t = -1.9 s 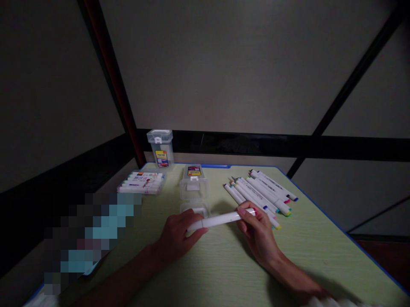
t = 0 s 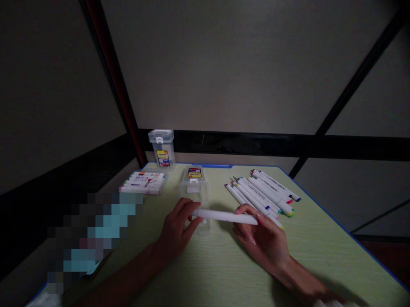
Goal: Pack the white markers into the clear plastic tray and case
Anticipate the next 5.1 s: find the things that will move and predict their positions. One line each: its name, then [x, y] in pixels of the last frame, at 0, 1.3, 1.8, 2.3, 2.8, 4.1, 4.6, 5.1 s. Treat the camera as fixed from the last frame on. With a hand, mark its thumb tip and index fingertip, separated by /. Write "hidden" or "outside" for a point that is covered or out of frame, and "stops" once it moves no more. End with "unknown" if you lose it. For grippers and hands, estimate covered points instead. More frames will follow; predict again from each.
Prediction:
white marker with red ends: [224, 217] [215, 219] [211, 220] [208, 210] [207, 206] [203, 203] stops
left hand: [198, 215]/[202, 206] [195, 212]/[202, 201] [198, 214]/[206, 208] [203, 223]/[211, 216] [206, 230]/[215, 220] [205, 224]/[212, 213] stops
right hand: [254, 212]/[238, 215] [238, 239]/[220, 226] [226, 241]/[211, 226] [220, 234]/[218, 224] [217, 235]/[220, 233] [213, 247]/[213, 242] [211, 250]/[213, 246] [211, 250]/[214, 247]

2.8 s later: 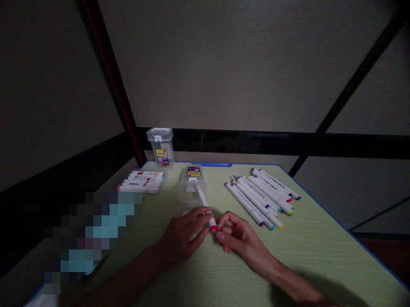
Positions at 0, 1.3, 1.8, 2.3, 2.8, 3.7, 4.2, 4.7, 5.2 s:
white marker with red ends: [206, 206] [203, 202] [203, 202] [203, 202] [203, 202] [202, 203] [202, 203] [202, 201] [200, 194]
left hand: [205, 229]/[214, 219] [204, 223]/[211, 212] [204, 221]/[211, 211] [204, 222]/[211, 212] [205, 223]/[212, 213] [204, 223]/[211, 213] [205, 223]/[212, 213] [203, 221]/[211, 213] [199, 214]/[207, 207]
right hand: [216, 234]/[220, 232] [212, 246]/[212, 242] [210, 250]/[213, 245] [210, 250]/[213, 247] [210, 250]/[213, 246] [210, 253]/[212, 249] [210, 254]/[213, 249] [212, 241]/[217, 240] [212, 246]/[214, 250]

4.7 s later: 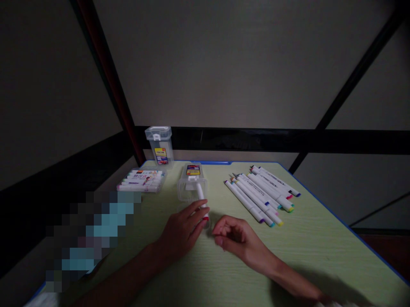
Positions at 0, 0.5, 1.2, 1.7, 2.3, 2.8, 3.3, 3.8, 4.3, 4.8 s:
white marker with red ends: [202, 200] [200, 192] [201, 191] [201, 190] [200, 187] stops
left hand: [203, 219]/[211, 211] [198, 212]/[207, 205] [197, 213]/[206, 200] [198, 213]/[205, 199] [194, 214]/[202, 191] [198, 217]/[200, 221] [203, 222]/[200, 233] stops
right hand: [212, 239]/[217, 238] [212, 244]/[214, 248] [213, 245]/[213, 250] [213, 245]/[213, 250] [212, 244]/[214, 251] [226, 231]/[222, 237] [251, 207]/[249, 204] [250, 207]/[247, 202] [248, 209]/[244, 203] [247, 211]/[242, 204]

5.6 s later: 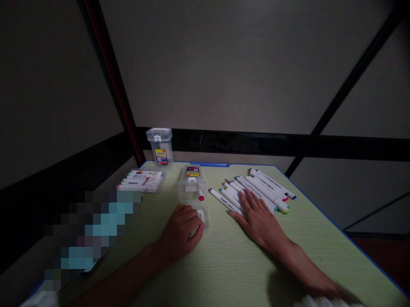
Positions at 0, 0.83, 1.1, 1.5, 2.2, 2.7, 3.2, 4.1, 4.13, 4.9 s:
white marker with purple ends: [229, 206] [228, 209] [227, 208] [225, 209] [222, 212] [220, 213] [220, 209] [226, 209] stops
left hand: [202, 222]/[200, 232] [201, 222]/[199, 232] [202, 222]/[199, 232] [202, 221]/[200, 232] [202, 222]/[200, 232] [203, 224]/[201, 234] [204, 226]/[202, 236] [209, 241]/[214, 241] [210, 242]/[215, 240] [215, 249]/[224, 244]
right hand: [231, 213]/[240, 193] [237, 210]/[242, 193] [235, 212]/[241, 194] [233, 214]/[239, 196] [229, 224]/[226, 229] [224, 234]/[217, 227] [224, 228]/[215, 221] [222, 218]/[221, 204] [222, 220]/[220, 205] [220, 229]/[217, 221]

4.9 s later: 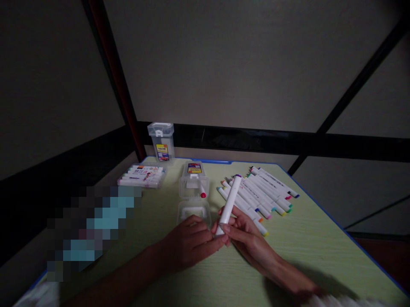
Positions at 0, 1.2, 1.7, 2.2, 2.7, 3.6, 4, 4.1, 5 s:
white marker with purple ends: [229, 206] [235, 214] [227, 218] [226, 207] [225, 201] [217, 205] [211, 204] [210, 203] [205, 201]
left hand: [216, 245]/[225, 241] [209, 238]/[221, 226] [201, 241]/[215, 228] [195, 220]/[209, 208] [196, 213]/[207, 196] [200, 220]/[212, 203] [201, 220]/[212, 205] [200, 219]/[212, 205] [201, 221]/[215, 204]
right hand: [222, 226]/[218, 218] [229, 217]/[224, 216] [240, 203]/[242, 216] [247, 200]/[239, 201] [244, 204]/[237, 199] [230, 216]/[222, 204] [234, 217]/[218, 205] [231, 219]/[218, 207] [224, 221]/[221, 221]

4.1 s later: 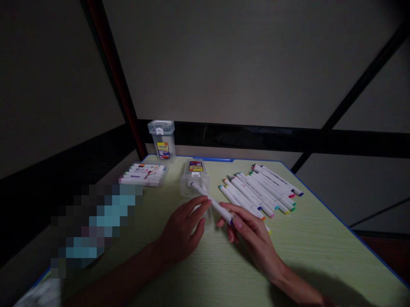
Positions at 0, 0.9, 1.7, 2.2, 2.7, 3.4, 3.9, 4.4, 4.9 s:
white marker with purple ends: [211, 202] [206, 199] [201, 199] [199, 193] [197, 189] stops
left hand: [201, 218]/[213, 203] [202, 220]/[216, 203] [201, 217]/[207, 201] [200, 210]/[207, 195] [197, 205]/[205, 195] [196, 205]/[204, 193] stops
right hand: [232, 218]/[219, 205] [225, 220]/[222, 220] [218, 242]/[207, 218] [216, 245]/[206, 217] [214, 247]/[205, 220] [212, 251]/[202, 225] [212, 256]/[201, 230] [213, 257]/[200, 233] [213, 259]/[200, 236]

